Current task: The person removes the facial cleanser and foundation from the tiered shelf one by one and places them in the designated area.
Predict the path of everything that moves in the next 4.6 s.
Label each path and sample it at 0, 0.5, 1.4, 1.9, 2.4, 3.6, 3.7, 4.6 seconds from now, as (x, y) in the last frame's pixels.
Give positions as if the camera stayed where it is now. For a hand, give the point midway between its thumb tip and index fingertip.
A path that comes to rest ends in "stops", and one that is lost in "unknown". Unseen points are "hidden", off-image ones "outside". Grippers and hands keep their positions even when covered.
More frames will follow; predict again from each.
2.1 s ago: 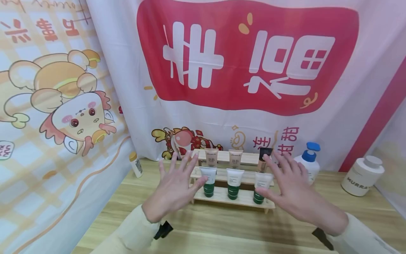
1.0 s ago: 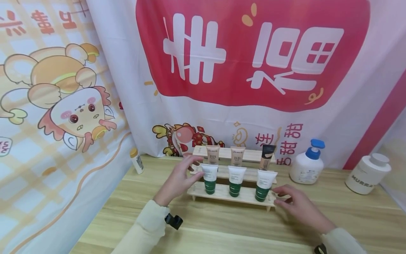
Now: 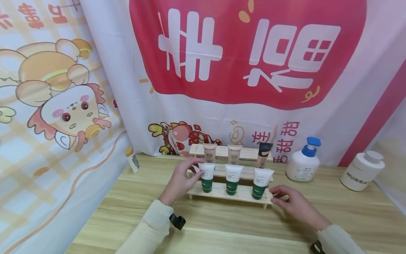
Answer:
white and green facial cleanser tube: (207, 177) (201, 175) (173, 170) (177, 178) stops
left hand: (201, 167) (196, 165) (170, 155) (174, 164) (175, 166) (222, 168) (225, 170) (226, 170)

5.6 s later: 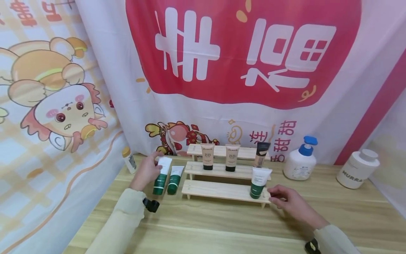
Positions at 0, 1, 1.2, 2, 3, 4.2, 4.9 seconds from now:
white and green facial cleanser tube: (259, 183) (259, 183) (259, 183) (259, 183) (259, 183) (261, 183) (231, 177)
left hand: (159, 160) (157, 168) (157, 168) (174, 147) (243, 179) (255, 175) (225, 170)

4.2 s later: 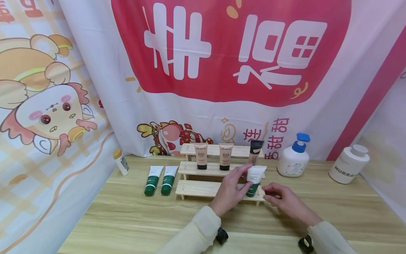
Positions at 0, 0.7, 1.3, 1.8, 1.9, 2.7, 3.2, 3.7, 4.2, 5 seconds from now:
white and green facial cleanser tube: (255, 181) (225, 176) (147, 172) (138, 183) (138, 183) (138, 183) (137, 183) (138, 182) (139, 180) (136, 182)
left hand: (249, 174) (219, 170) (145, 162) (135, 170) (134, 170) (135, 172) (137, 173) (138, 175) (138, 174) (186, 151)

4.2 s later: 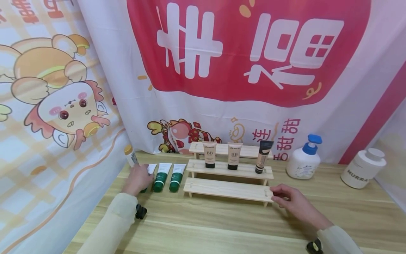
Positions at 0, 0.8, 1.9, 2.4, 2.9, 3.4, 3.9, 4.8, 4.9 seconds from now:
beige BB cream tube with black cap: (210, 155) (210, 155) (211, 155) (205, 157) (187, 166) (168, 200) (164, 215) (167, 216) (167, 222)
left hand: (147, 170) (195, 149) (205, 149) (200, 150) (183, 157) (167, 185) (164, 199) (165, 202) (165, 199)

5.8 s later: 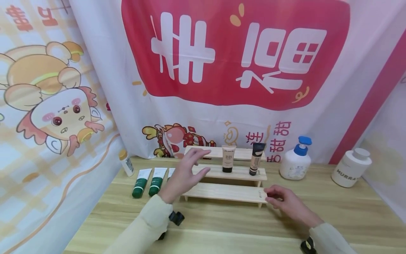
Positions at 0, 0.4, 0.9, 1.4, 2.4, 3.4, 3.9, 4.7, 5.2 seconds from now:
beige BB cream tube with black cap: (228, 159) (228, 159) (229, 159) (228, 159) (213, 167) (154, 197) (143, 221) stops
left hand: (207, 160) (223, 155) (225, 156) (227, 153) (210, 157) (155, 183) (146, 206) (144, 204) (143, 200)

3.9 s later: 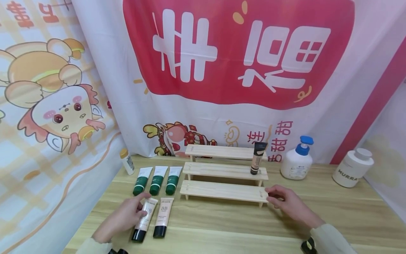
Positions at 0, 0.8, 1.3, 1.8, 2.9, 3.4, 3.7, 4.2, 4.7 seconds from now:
black and beige foundation tube: (258, 158) (258, 158) (258, 158) (258, 158) (258, 158) (257, 158) (258, 158) (258, 158) (243, 156)
left hand: (147, 204) (144, 202) (144, 198) (155, 178) (241, 149) (260, 150) (261, 149) (260, 149) (245, 145)

